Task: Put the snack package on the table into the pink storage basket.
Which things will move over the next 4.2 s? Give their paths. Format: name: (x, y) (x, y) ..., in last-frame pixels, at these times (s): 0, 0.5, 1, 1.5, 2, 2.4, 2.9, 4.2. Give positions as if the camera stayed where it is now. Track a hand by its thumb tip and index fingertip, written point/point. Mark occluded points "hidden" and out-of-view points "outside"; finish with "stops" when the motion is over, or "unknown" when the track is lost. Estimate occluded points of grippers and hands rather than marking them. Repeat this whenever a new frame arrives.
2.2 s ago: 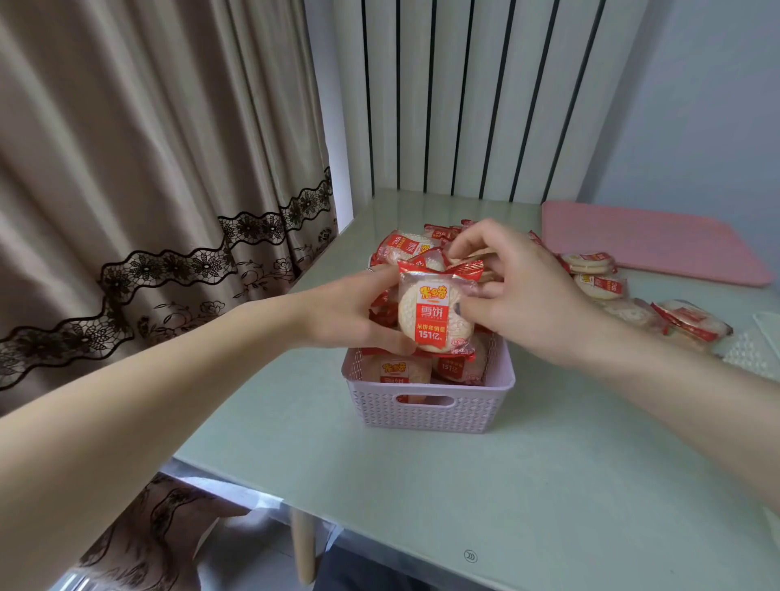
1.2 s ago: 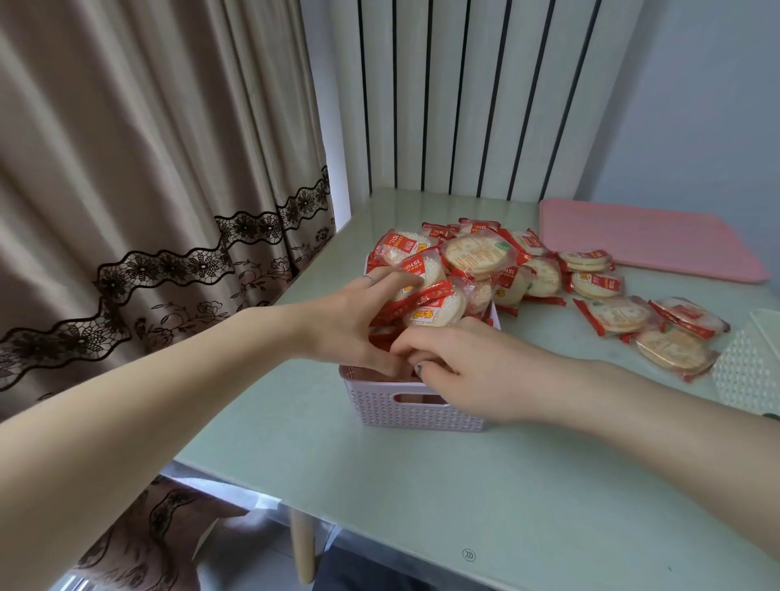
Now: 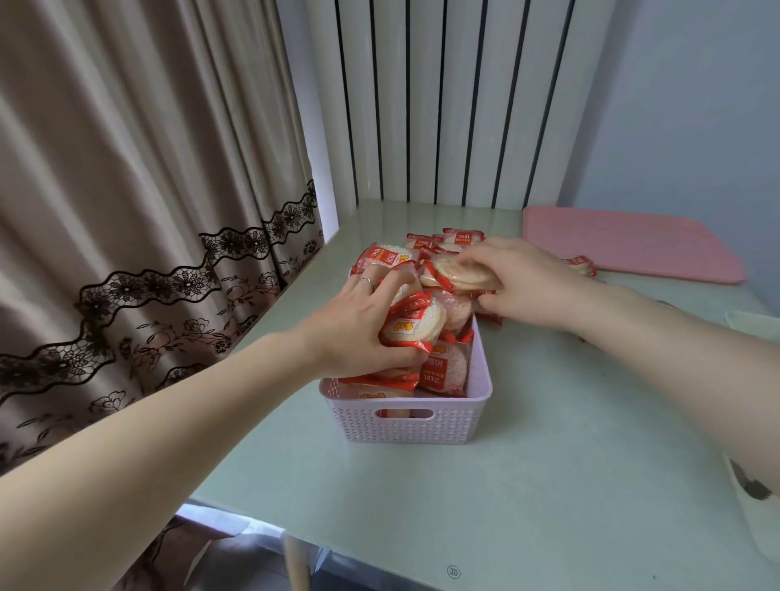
red rice cracker packet: (461, 272) (482, 274) (465, 315) (452, 343) (431, 353) (433, 352) (446, 369) (446, 369)
left hand: (426, 354)/(418, 278) (417, 324)/(412, 275) (404, 348)/(414, 274) (406, 327)/(425, 289) (401, 339)/(422, 292) (431, 364)/(425, 278) (439, 356)/(415, 296) (435, 347)/(420, 275)
right hand: (482, 300)/(456, 262) (483, 293)/(490, 237) (471, 332)/(447, 266) (459, 335)/(441, 314) (445, 357)/(428, 315) (449, 377)/(435, 267) (445, 356)/(440, 256) (459, 292)/(447, 275)

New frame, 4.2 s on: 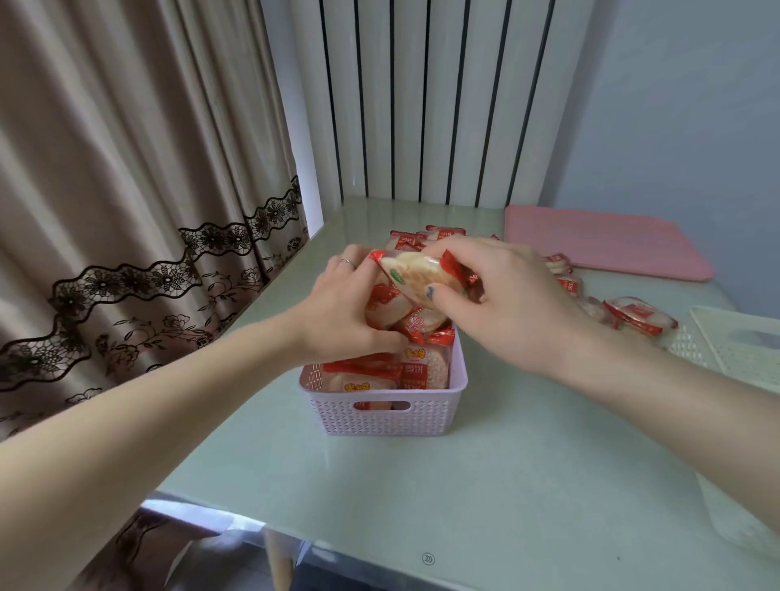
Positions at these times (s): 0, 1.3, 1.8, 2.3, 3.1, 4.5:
red rice cracker packet: (420, 275) (412, 358) (420, 367) (420, 367) hidden hidden
red rice cracker packet: (423, 322) hidden (426, 308) (428, 297) (419, 350) (420, 379)
red rice cracker packet: (388, 306) (385, 308) (385, 306) (391, 296) (375, 319) (412, 250)
left hand: (411, 340)/(398, 270) (369, 336)/(381, 291) (371, 336)/(374, 275) (385, 312)/(390, 280) (383, 346)/(392, 288) (395, 239)/(390, 249)
right hand: (434, 285)/(422, 269) (421, 345)/(400, 324) (413, 339)/(429, 282) (441, 309)/(443, 294) (444, 341)/(394, 303) (443, 234)/(447, 260)

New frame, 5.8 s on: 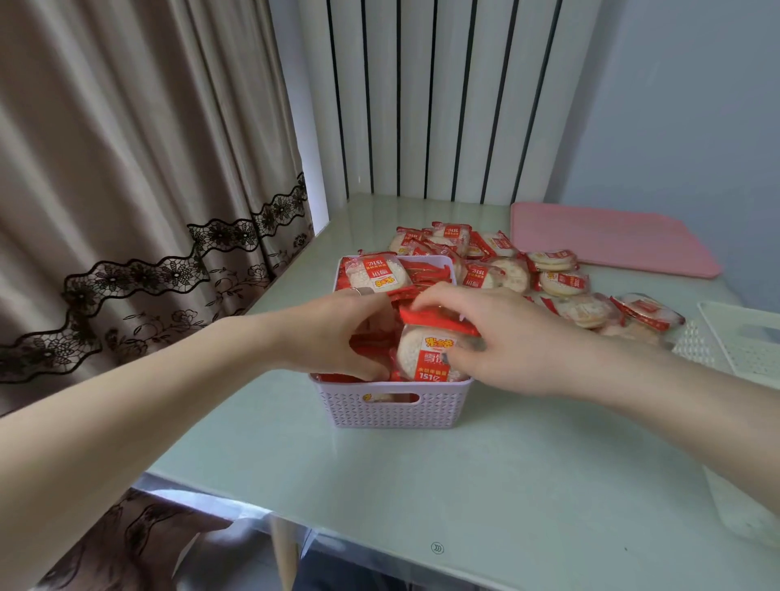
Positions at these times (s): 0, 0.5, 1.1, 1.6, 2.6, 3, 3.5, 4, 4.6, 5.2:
red rice cracker packet: (433, 347) (424, 368) (435, 370) (438, 375) (430, 372) (430, 372) hidden hidden hidden hidden
red rice cracker packet: (375, 275) (375, 275) (375, 275) (375, 275) (380, 251) (356, 331) (356, 354) (358, 362) stops
left hand: (389, 371)/(385, 331) (382, 373)/(385, 345) (416, 354)/(400, 357) (416, 372)/(411, 379) (356, 292)/(347, 276) (317, 346)/(337, 313) (327, 339)/(339, 338) (343, 360)/(332, 347) (347, 361)/(331, 343) (379, 321)/(369, 284)
right hand: (447, 346)/(415, 314) (425, 365)/(397, 362) (435, 361)/(427, 356) (434, 367)/(426, 372) (387, 255)/(408, 227) (364, 322)/(350, 295) (360, 345)/(350, 334) (370, 350)/(354, 351) (362, 358)/(352, 362) (399, 315)/(411, 291)

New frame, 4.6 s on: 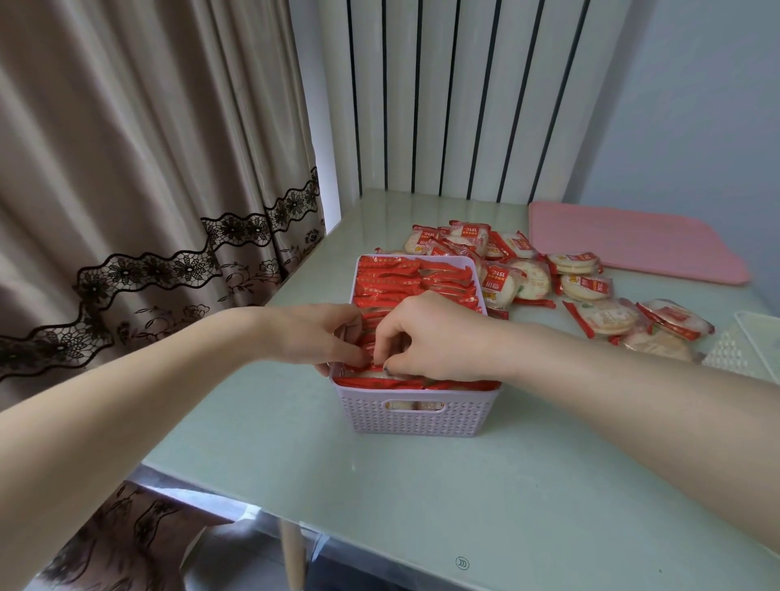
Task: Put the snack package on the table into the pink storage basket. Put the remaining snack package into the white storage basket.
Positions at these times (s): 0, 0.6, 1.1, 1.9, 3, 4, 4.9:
white storage basket: (750, 351) (750, 351) (750, 351) (750, 351) (750, 351) (712, 486) (639, 453)
red rice cracker packet: (674, 319) (674, 319) (674, 319) (674, 319) (674, 319) (674, 319) (659, 329)
left hand: (368, 364)/(351, 345) (402, 324)/(390, 285) (399, 282)/(388, 252) (391, 272)/(366, 251) (544, 257)/(504, 251) (590, 393)/(575, 408) (653, 313)/(622, 334)
right hand: (385, 362)/(374, 366) (421, 318)/(432, 292) (422, 274)/(429, 262) (453, 262)/(469, 242) (585, 249)/(583, 260) (747, 342)/(716, 340) (653, 315)/(656, 327)

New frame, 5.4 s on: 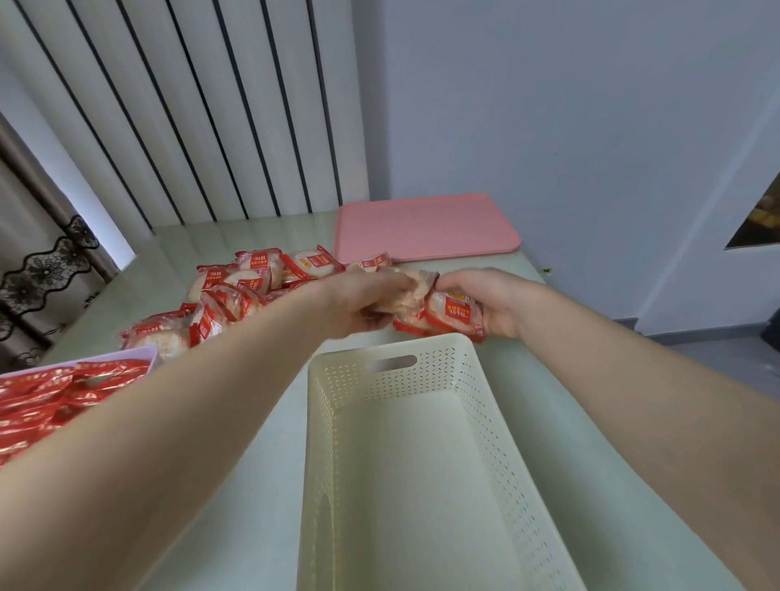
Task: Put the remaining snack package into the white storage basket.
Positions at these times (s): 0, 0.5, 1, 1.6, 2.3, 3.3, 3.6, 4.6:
red rice cracker packet: (405, 292) (385, 487) (380, 433) stops
red rice cracker packet: (424, 320) (448, 494) outside stops
red rice cracker packet: (456, 313) (498, 471) (534, 522) stops
bunch of rice cracker packets: (349, 291) (349, 291) (349, 291) (342, 298) (355, 312) (367, 310) (373, 270) (426, 528)
red rice cracker packet: hidden hidden hidden hidden hidden (209, 330) (212, 328) (224, 322)
left hand: (418, 290)/(407, 294) (419, 487)/(388, 441) (300, 324)/(271, 273) (303, 345)/(301, 271) (327, 339)/(310, 274) (360, 319)/(327, 283) (364, 282)/(332, 242) (233, 363)/(216, 317)
right hand: (429, 294)/(426, 300) (452, 435)/(426, 435) (385, 290)/(402, 276) (340, 266)/(373, 271) (348, 273)/(355, 291) (360, 304)/(355, 281) (362, 269)/(351, 261) (336, 319)/(352, 289)

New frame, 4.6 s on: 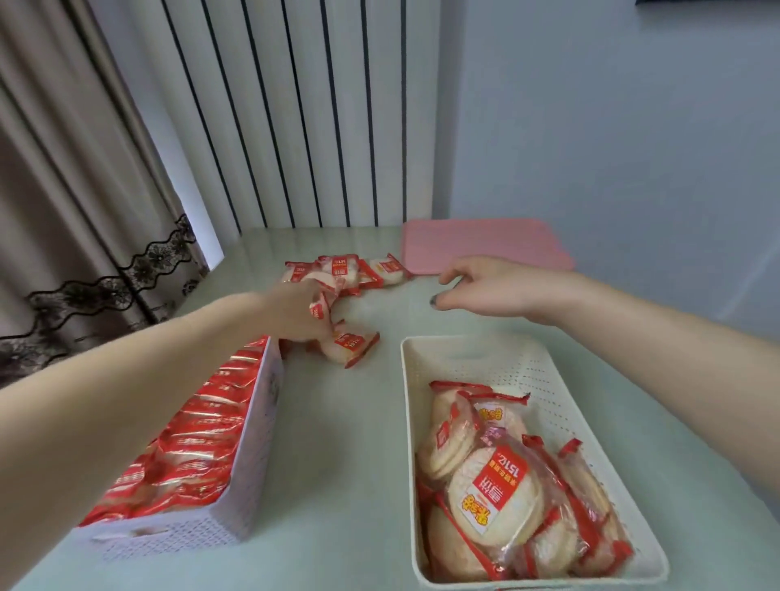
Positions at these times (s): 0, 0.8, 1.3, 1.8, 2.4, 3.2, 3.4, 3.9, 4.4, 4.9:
red rice cracker packet: (347, 344) (373, 323) (509, 349) (498, 367) (504, 353) stops
red rice cracker packet: (317, 307) (343, 301) (440, 317) (447, 345) (444, 346) (443, 344) (444, 348) (444, 321) (434, 316) (440, 334)
left hand: (333, 337)/(317, 300) (359, 328)/(327, 305) (475, 328)/(441, 283) (466, 375)/(435, 315) (436, 350)/(425, 324) (435, 346)/(466, 303) (445, 349)/(457, 326) (448, 332)/(449, 283) (423, 315)/(459, 263) (433, 329)/(431, 296)
right hand: (431, 304)/(439, 285) (374, 331)/(379, 322) (511, 342)/(497, 323) (509, 347)/(499, 325) (459, 387)/(454, 397) (465, 415)/(492, 425) (466, 417)/(492, 423) (463, 427)/(430, 352) (466, 424)/(421, 378) (481, 446)/(439, 402)

